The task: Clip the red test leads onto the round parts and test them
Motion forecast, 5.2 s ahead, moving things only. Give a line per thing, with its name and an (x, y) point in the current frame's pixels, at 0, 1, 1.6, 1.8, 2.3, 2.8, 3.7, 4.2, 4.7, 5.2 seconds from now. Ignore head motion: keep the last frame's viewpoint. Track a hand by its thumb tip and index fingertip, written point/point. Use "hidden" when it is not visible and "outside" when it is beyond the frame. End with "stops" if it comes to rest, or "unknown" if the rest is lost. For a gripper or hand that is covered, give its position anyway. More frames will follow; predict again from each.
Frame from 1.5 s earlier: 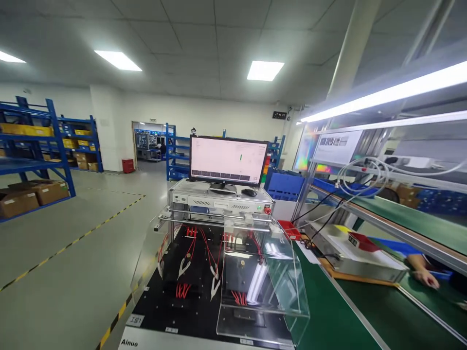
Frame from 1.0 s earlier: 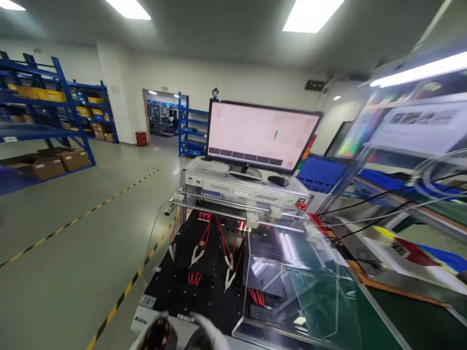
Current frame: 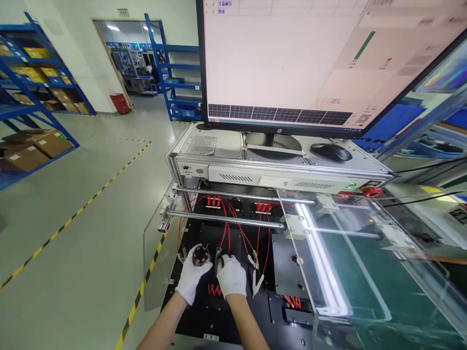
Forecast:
round copper-wound stator: (200, 256) (220, 252) stops
white clip on red lead: (181, 257) (181, 257) (184, 262) (192, 259) (198, 254) (197, 254) (198, 259) hidden hidden hidden
white clip on red lead: (218, 259) (235, 259) (235, 259) (234, 260) (235, 260) (240, 250) (223, 249) (214, 253) stops
white clip on red lead: (253, 261) (253, 257) (254, 257) (254, 257) (254, 257) (247, 263) (250, 261) (252, 259) (243, 251) (237, 254)
left hand: (212, 260)/(202, 245) (204, 280)/(208, 272) (188, 254)/(185, 254) (194, 250)/(189, 246) (203, 244)/(196, 243) (198, 251)/(191, 244) (210, 266)/(199, 246) (209, 240)/(210, 236) stops
right hand: (223, 258)/(222, 261) (232, 262)/(243, 247) (233, 258)/(241, 252) (231, 261)/(239, 254) (231, 261)/(240, 253) (235, 245)/(239, 246) (216, 245)/(223, 243) (253, 257)/(251, 258) (239, 238)/(244, 237) (235, 238)/(237, 237)

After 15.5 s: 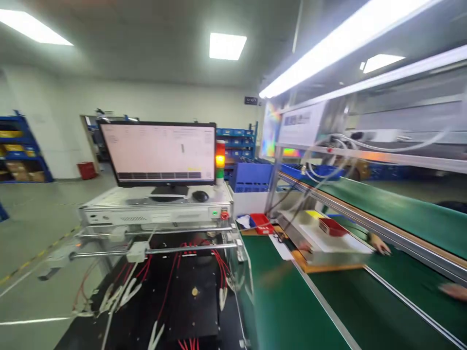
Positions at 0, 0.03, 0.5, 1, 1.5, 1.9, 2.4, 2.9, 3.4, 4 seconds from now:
round copper-wound stator: hidden hidden (189, 301) (189, 285) (192, 282) stops
white clip on red lead: (155, 336) (155, 336) (155, 336) (155, 336) (153, 339) (174, 311) (179, 302) (180, 299) (181, 300) hidden
white clip on red lead: (223, 297) (223, 297) (223, 297) (223, 296) (224, 294) (220, 305) (209, 308) (201, 295) (196, 296) (195, 287)

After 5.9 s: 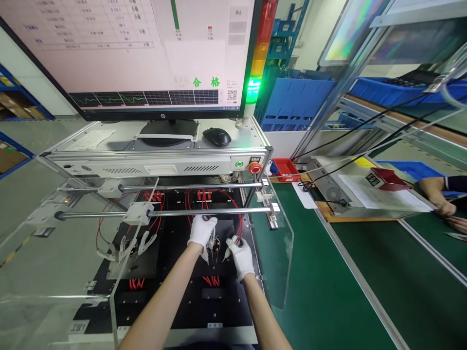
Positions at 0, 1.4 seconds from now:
white clip on red lead: (228, 252) (219, 243)
right hand: (229, 238)/(232, 238) (212, 241)/(218, 228)

